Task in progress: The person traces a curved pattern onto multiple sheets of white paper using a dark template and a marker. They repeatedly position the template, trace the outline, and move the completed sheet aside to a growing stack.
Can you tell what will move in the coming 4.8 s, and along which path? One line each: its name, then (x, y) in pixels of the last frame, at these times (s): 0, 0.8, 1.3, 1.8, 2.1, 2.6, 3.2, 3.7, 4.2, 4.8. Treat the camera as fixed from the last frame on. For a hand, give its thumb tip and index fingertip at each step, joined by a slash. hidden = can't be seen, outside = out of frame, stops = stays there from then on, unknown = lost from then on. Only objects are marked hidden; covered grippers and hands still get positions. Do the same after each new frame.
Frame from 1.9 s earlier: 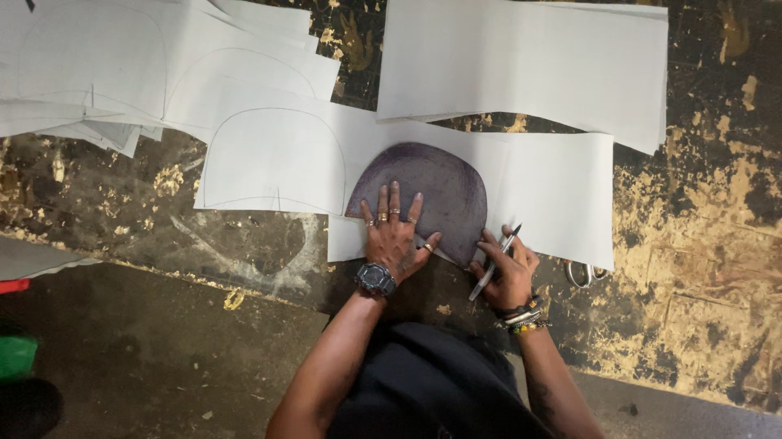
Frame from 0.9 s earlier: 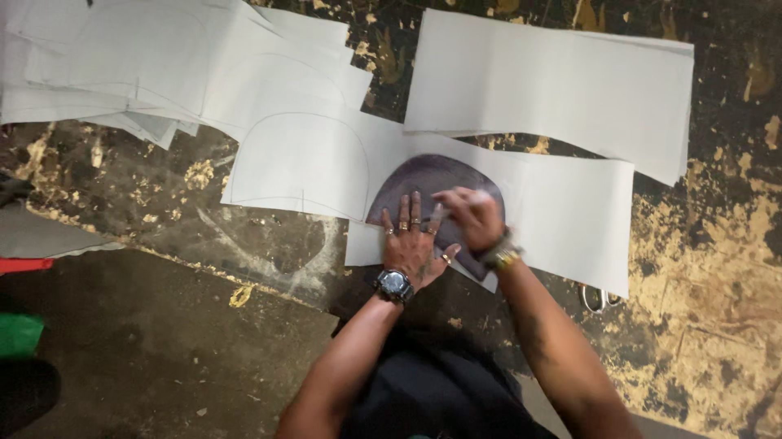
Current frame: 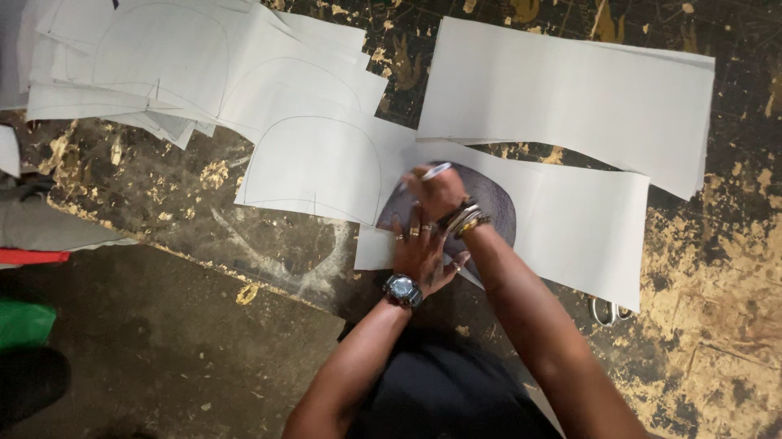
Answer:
white marker pen: (430, 173) (519, 297) (462, 275) (426, 258) (428, 257) (435, 258) (523, 273) (484, 244) (429, 245) (538, 295)
left hand: (465, 254)/(448, 210) (466, 260)/(450, 216) (455, 234)/(449, 218) (432, 215)/(448, 209) (436, 216)/(447, 211) (435, 215)/(445, 214) (454, 219)/(452, 203) (445, 215)/(447, 213) (435, 215)/(435, 213) (444, 212)/(449, 206)
right hand: (406, 177)/(409, 182) (507, 277)/(510, 286) (439, 275)/(438, 270) (405, 253)/(404, 246) (406, 253)/(405, 246) (415, 252)/(415, 245) (500, 270)/(493, 265) (455, 244)/(454, 240) (407, 239)/(405, 229) (513, 284)/(513, 284)

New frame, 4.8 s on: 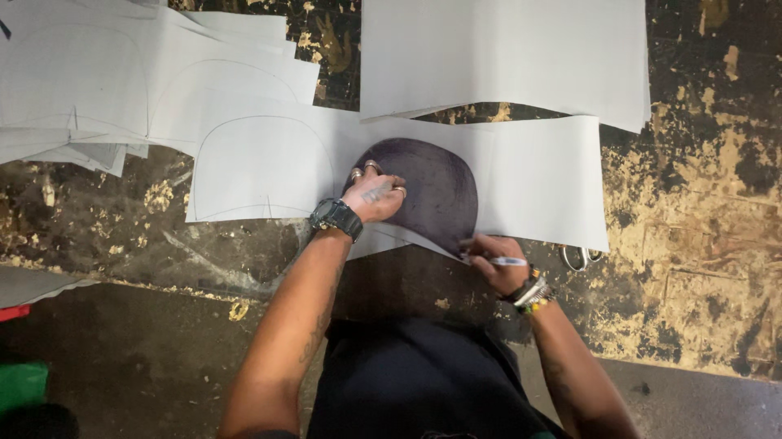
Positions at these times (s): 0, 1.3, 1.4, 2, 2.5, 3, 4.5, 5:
dark purple curved template: (415, 190) (432, 278) (432, 278) (432, 278) (432, 278) (442, 279) (413, 280) (351, 172)
white marker pen: (499, 260) (525, 269) (520, 267) (523, 264) (521, 269) (523, 259) (477, 261) (483, 252)
white paper sheet: (338, 165) (340, 179) (340, 178) (347, 189) (263, 140) (144, 115) stops
left hand: (396, 194)/(401, 187) (285, 178)/(237, 168) (272, 177)/(219, 169) (286, 196)/(245, 191) (116, 87)/(111, 87) (331, 186)/(308, 164) (414, 265)/(408, 243) (398, 209)/(384, 172)
right hand: (473, 254)/(473, 254) (517, 254)/(514, 240) (516, 256)/(514, 244) (500, 252)/(514, 237) (493, 252)/(519, 240) (496, 252)/(518, 239) (448, 277)/(473, 244) (458, 242)/(478, 225)

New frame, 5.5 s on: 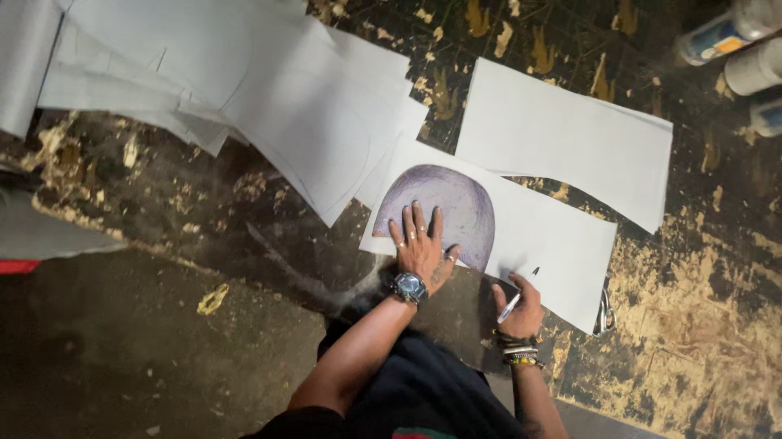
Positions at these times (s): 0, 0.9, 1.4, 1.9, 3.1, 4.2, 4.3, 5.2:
white marker pen: (517, 295) (525, 280) (531, 261) (429, 209) (456, 155) (456, 270) (434, 261) (423, 249)
left hand: (458, 249)/(437, 207) (457, 249)/(431, 212) (456, 248)/(430, 212) (455, 253)/(433, 221) (456, 248)/(428, 212) (420, 230)/(432, 214) (414, 222)/(432, 214) (411, 225)/(429, 216)
right hand: (495, 287)/(513, 276) (505, 270)/(518, 258) (516, 252)/(512, 249) (419, 216)/(417, 213) (438, 162)/(436, 161) (443, 274)/(441, 265) (427, 264)/(423, 255) (414, 254)/(403, 246)

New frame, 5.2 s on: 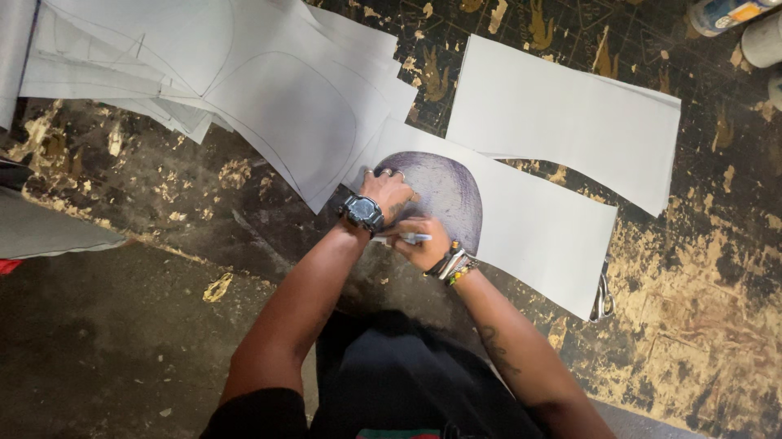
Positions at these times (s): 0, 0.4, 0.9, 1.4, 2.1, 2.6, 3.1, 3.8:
dark purple curved template: (425, 200) (425, 196) (451, 268) (456, 280) (456, 280) (453, 230) (461, 217) (466, 211)
white marker pen: (406, 237) (485, 240) (564, 274) (543, 291) (552, 305) (544, 308) stops
white paper sheet: (487, 210) (487, 210) (487, 210) (480, 213) (392, 174) (386, 166) stops
left hand: (396, 210)/(415, 199) (393, 202)/(417, 198) (412, 272)/(426, 250) (394, 209)/(374, 197) (330, 153)/(297, 115) (461, 254)/(454, 228) (478, 247)/(468, 200) (480, 260)/(470, 207)
right hand: (396, 242)/(385, 234) (474, 243)/(466, 239) (554, 269)/(552, 259) (531, 286)/(538, 276) (541, 300)/(548, 290) stops

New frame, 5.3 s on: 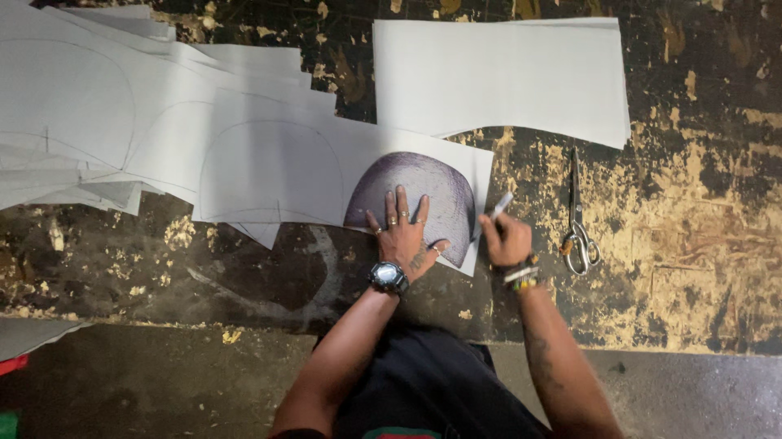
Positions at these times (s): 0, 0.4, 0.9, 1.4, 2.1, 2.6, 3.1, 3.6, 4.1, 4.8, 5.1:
dark purple curved template: (412, 201) (400, 198) (387, 204) (379, 206) (403, 204) (406, 207) (411, 205) (424, 297) stops
white marker pen: (494, 215) (456, 149) (358, 193) (463, 189) (395, 233) (392, 237) (517, 289) (551, 279) (552, 284) (542, 293) (535, 289)
white paper sheet: (343, 173) (343, 173) (343, 173) (343, 173) (343, 173) (343, 173) (343, 173) (344, 167) (344, 171) (148, 58) (148, 58)
left hand: (448, 244)/(425, 196) (445, 243)/(421, 194) (396, 220)/(412, 201) (409, 227)/(413, 203) (389, 200)/(420, 168) (390, 210)/(419, 170) (388, 217)/(418, 176) (272, 152)/(209, 135) (240, 149)/(224, 149) (375, 126)/(345, 115) (405, 135)/(389, 127)
right hand: (482, 215)/(487, 225) (451, 154)/(462, 163) (353, 183)/(351, 188) (439, 194)/(439, 185) (372, 237)/(369, 229) (374, 237)/(373, 230) (503, 281)/(504, 276) (543, 272)/(539, 274) (544, 274)/(540, 278) (537, 286)/(533, 287) (529, 281)/(524, 281)

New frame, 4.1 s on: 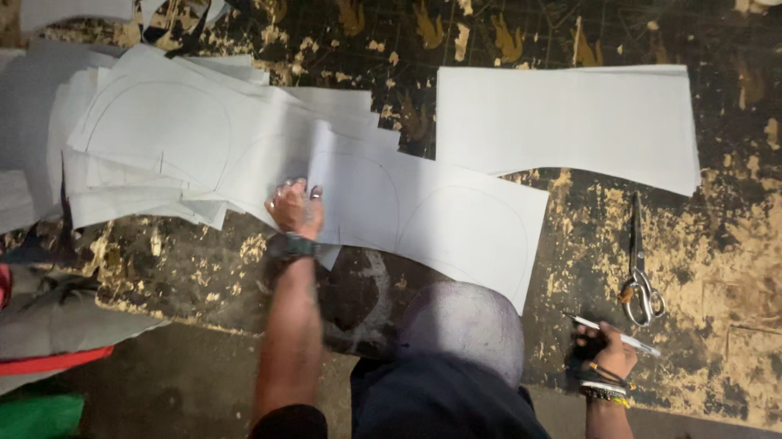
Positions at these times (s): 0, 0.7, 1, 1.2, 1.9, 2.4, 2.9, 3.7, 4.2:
white marker pen: (613, 335) (602, 344) (594, 339) (591, 335) (594, 336) (603, 309) (551, 224) (562, 244) (573, 283)
white paper sheet: (403, 205) (278, 115) stops
white paper sheet: (566, 119) (566, 119) (566, 119) (560, 124) (563, 128) (503, 173) (422, 198) (426, 207) (429, 229)
white paper sheet: hidden hidden hidden hidden hidden hidden hidden (416, 209) (399, 199)
left hand: (311, 182)/(298, 182) (433, 165)/(405, 155) (460, 175)/(445, 166) (463, 164)/(441, 154) (458, 150)/(451, 149) (388, 236)/(385, 232) (307, 243)/(302, 248) (302, 266)/(287, 267) (312, 265)/(296, 262)
right hand: (605, 324)/(600, 327) (597, 336)/(592, 337) (588, 330)/(582, 330) (583, 326)/(577, 326) (586, 326)/(580, 326) (598, 301)/(590, 300) (535, 237)/(564, 234) (541, 255)/(556, 261) (551, 297)/(557, 305)

